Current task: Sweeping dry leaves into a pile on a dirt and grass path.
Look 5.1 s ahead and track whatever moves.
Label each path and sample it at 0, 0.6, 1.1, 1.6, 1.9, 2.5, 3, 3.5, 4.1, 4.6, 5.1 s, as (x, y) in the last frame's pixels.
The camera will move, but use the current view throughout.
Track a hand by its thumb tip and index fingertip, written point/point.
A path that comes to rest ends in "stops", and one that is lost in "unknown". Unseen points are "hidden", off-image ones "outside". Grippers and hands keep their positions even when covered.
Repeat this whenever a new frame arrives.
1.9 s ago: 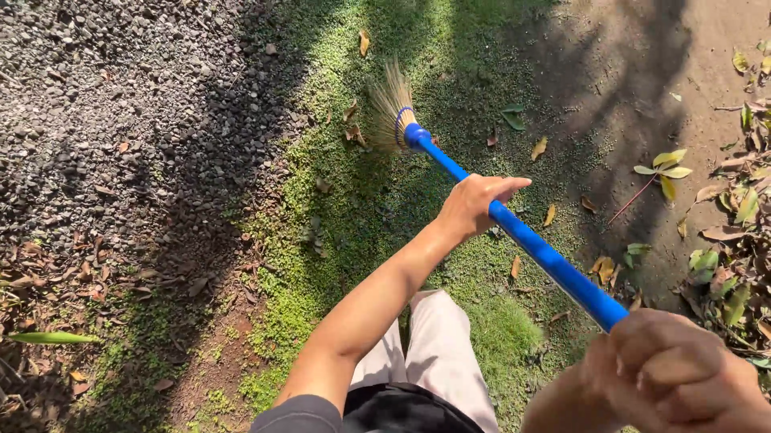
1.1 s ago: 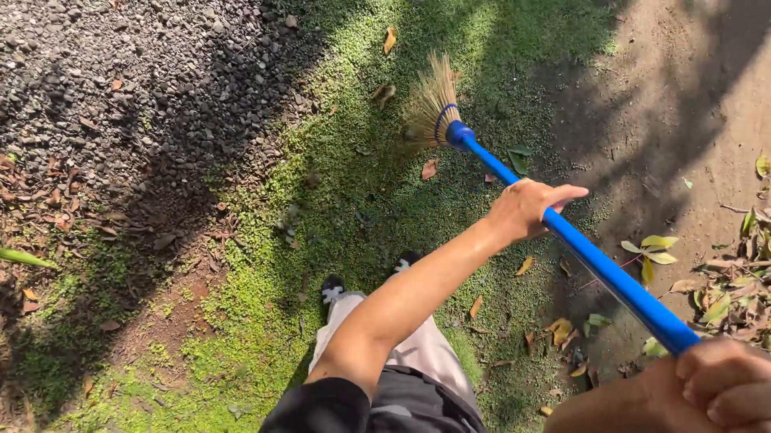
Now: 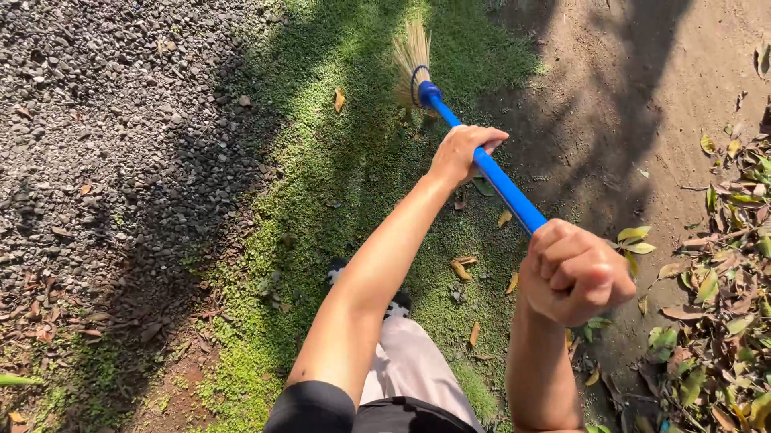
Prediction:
straw broom with blue handle: (479, 156) (439, 132) (495, 218) (593, 271) (578, 310) (628, 372) outside outside outside outside outside
left hand: (494, 144)/(503, 132) (433, 153)/(454, 140) (497, 228)/(521, 220) (579, 264)/(615, 252) (551, 290)/(574, 284) (617, 348)/(652, 345) outside outside outside outside outside
right hand: (622, 275)/(579, 283) (564, 180)/(526, 202) (745, 400)/(640, 378) outside outside outside outside outside outside outside outside

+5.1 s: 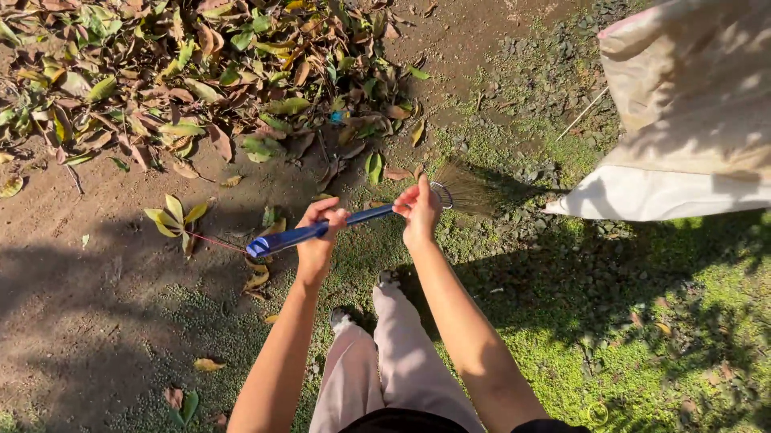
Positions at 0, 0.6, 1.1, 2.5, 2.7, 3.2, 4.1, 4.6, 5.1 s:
straw broom with blue handle: (367, 215) (373, 200) (248, 208) (113, 119) (247, 81) (251, 86) outside (194, 16) outside
left hand: (347, 214)/(344, 204) (326, 190)/(326, 182) (167, 237)/(193, 261) outside (75, 52)/(107, 86) (135, 42)/(158, 67) outside outside outside
right hand: (422, 180)/(410, 194) (404, 191)/(403, 202) (255, 193)/(262, 197) (166, 112)/(179, 117) (307, 68)/(307, 78) (272, 113)/(275, 116) outside (223, 61)/(227, 60) outside

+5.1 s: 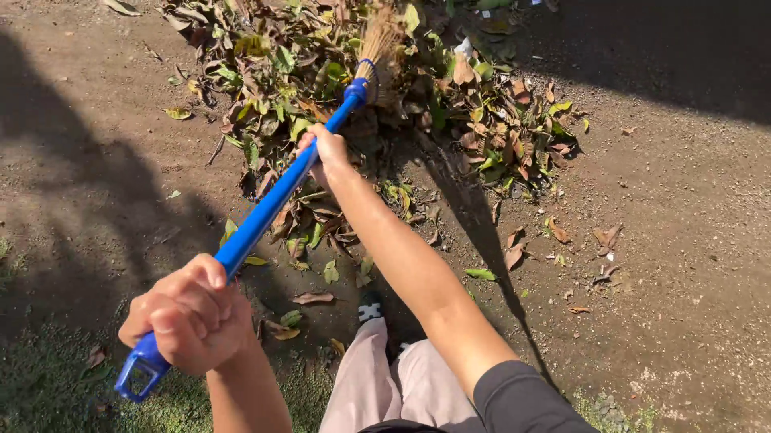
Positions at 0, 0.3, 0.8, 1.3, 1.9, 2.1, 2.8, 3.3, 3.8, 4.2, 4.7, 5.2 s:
straw broom with blue handle: (301, 166) (427, 173) (450, 167) (480, 99) (337, 131) (248, 67) (405, 19) (378, 51) outside outside (529, 23) outside
left hand: (156, 318)/(188, 333) (271, 171)/(280, 206) (434, 181)/(430, 214) (433, 205)/(437, 239) (269, 123)/(286, 165) (236, 80)/(251, 126) (302, 8)/(322, 47) (331, 1)/(345, 31) outside outside outside outside
right hand: (310, 128)/(316, 136) (449, 148)/(447, 157) (421, 160)/(423, 164) (444, 78)/(448, 89) (322, 143)/(326, 144) (228, 90)/(238, 92) (399, 32)/(403, 38) (369, 78)/(372, 78) outside outside (520, 67)/(519, 72) outside

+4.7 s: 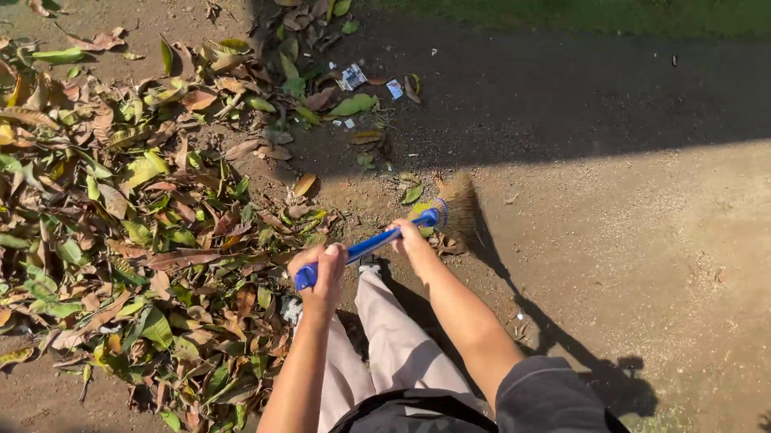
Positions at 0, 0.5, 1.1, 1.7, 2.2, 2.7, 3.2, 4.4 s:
straw broom with blue handle: (383, 238) (286, 172) (323, 186) (398, 165) (335, 119) (439, 132) (384, 51) outside
left hand: (322, 248)/(316, 275) (111, 374)/(131, 403) (258, 275)/(273, 318) (342, 157)/(338, 192) (109, 167)/(136, 205) (421, 83)/(422, 119) (400, 21)/(407, 81) outside
right hand: (392, 216)/(392, 221) (279, 133)/(288, 145) (295, 169)/(304, 173) (386, 152)/(391, 158) (336, 103)/(341, 111) (419, 132)/(423, 137) (346, 58)/(353, 64) (270, 28)/(275, 29)

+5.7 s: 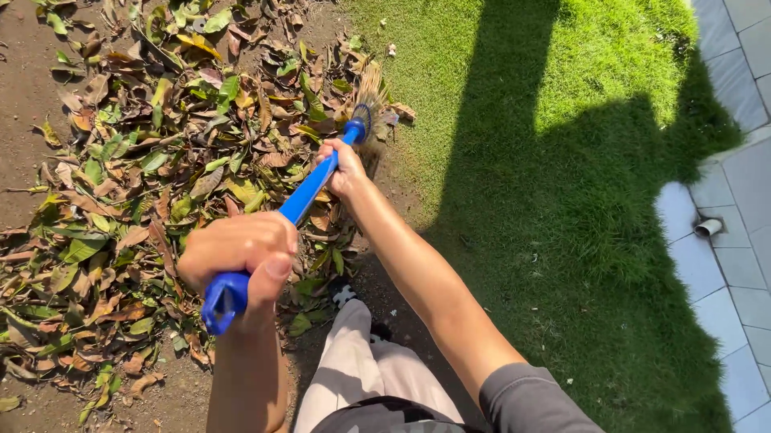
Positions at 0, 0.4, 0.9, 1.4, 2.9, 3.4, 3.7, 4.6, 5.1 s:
straw broom with blue handle: (319, 177) (339, 204) (299, 115) (318, 93) outside outside outside (397, 129) (329, 44)
left hand: (279, 266)/(261, 284) (217, 199)/(219, 220) (264, 209)/(252, 232) (261, 54)/(262, 90) outside outside outside outside/(345, 4) (315, 44)/(326, 53)
right hand: (326, 143)/(331, 148) (359, 184)/(361, 187) (306, 90)/(313, 98) (314, 104)/(317, 106) (306, 27)/(311, 27) outside (251, 1)/(263, 25) (355, 118)/(354, 118) outside

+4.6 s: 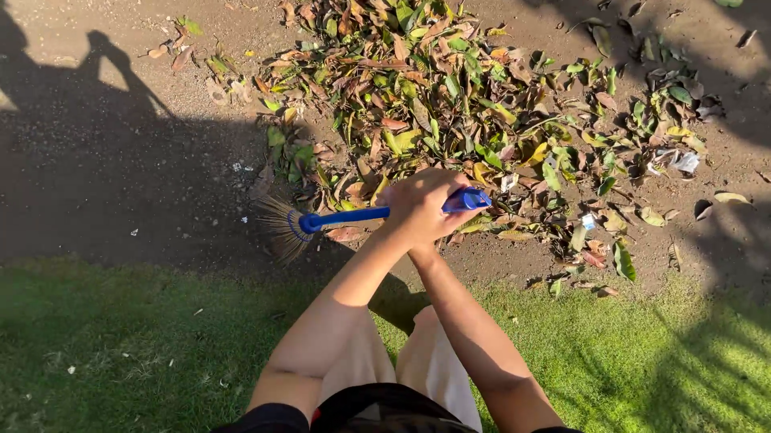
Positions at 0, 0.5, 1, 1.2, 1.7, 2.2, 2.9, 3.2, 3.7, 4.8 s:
straw broom with blue handle: (367, 214) (480, 223) (735, 249) outside (626, 258) outside outside outside outside outside
left hand: (481, 213)/(467, 190) (490, 221)/(480, 228) (735, 250)/(703, 257) (767, 260)/(730, 262) (615, 262)/(594, 267) outside outside/(770, 339) outside outside/(763, 344) outside
right hand: (395, 194)/(397, 195) (587, 220)/(579, 238) outside outside outside outside outside outside outside outside

